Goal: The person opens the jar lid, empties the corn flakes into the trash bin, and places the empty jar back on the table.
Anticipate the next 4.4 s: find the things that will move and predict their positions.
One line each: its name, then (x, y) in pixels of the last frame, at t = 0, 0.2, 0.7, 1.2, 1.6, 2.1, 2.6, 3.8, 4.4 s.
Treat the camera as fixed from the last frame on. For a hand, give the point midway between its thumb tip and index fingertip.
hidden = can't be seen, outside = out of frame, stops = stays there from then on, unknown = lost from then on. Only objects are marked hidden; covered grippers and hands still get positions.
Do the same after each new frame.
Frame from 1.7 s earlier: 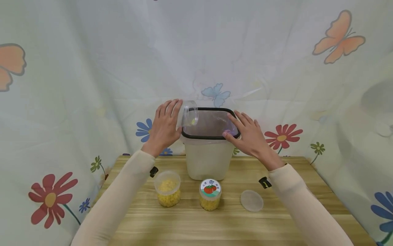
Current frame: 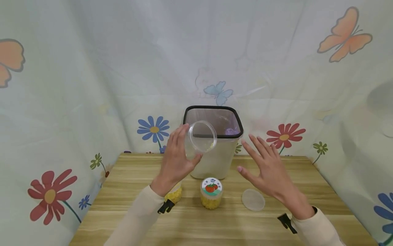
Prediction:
clear plastic jar: (200, 139) (203, 142) (212, 155) (220, 166) (226, 172) (229, 177) (234, 184) (245, 194) (244, 195)
left hand: (198, 139) (201, 142) (211, 155) (221, 166) (225, 172) (229, 177) (235, 184) (244, 192) (243, 194)
right hand: (242, 154) (242, 158) (245, 166) (251, 173) (255, 179) (259, 186) (262, 191) (264, 193) (263, 194)

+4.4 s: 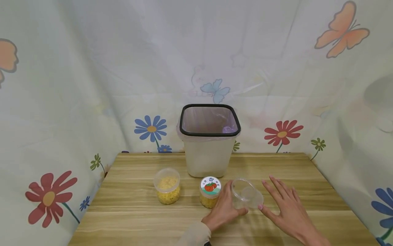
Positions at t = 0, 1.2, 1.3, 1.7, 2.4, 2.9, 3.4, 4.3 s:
clear plastic jar: (242, 193) (242, 186) stops
round translucent plastic lid: (253, 197) (259, 191) stops
left hand: (241, 192) (242, 187) (242, 186) (242, 184) (241, 183) (243, 182) (242, 176) unknown
right hand: (261, 192) (264, 193) (264, 193) (263, 193) (262, 191) (260, 189) (260, 184) (248, 176)

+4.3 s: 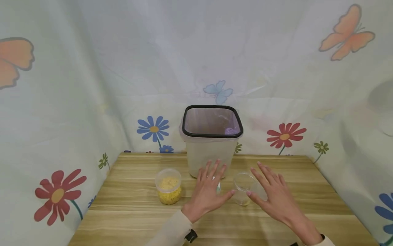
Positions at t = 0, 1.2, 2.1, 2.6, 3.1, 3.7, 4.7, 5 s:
corn flake jar with tomato-label lid: (217, 189) (217, 189) (210, 190) (212, 188) (210, 184) (209, 180) stops
right hand: (250, 178) (233, 176) unknown

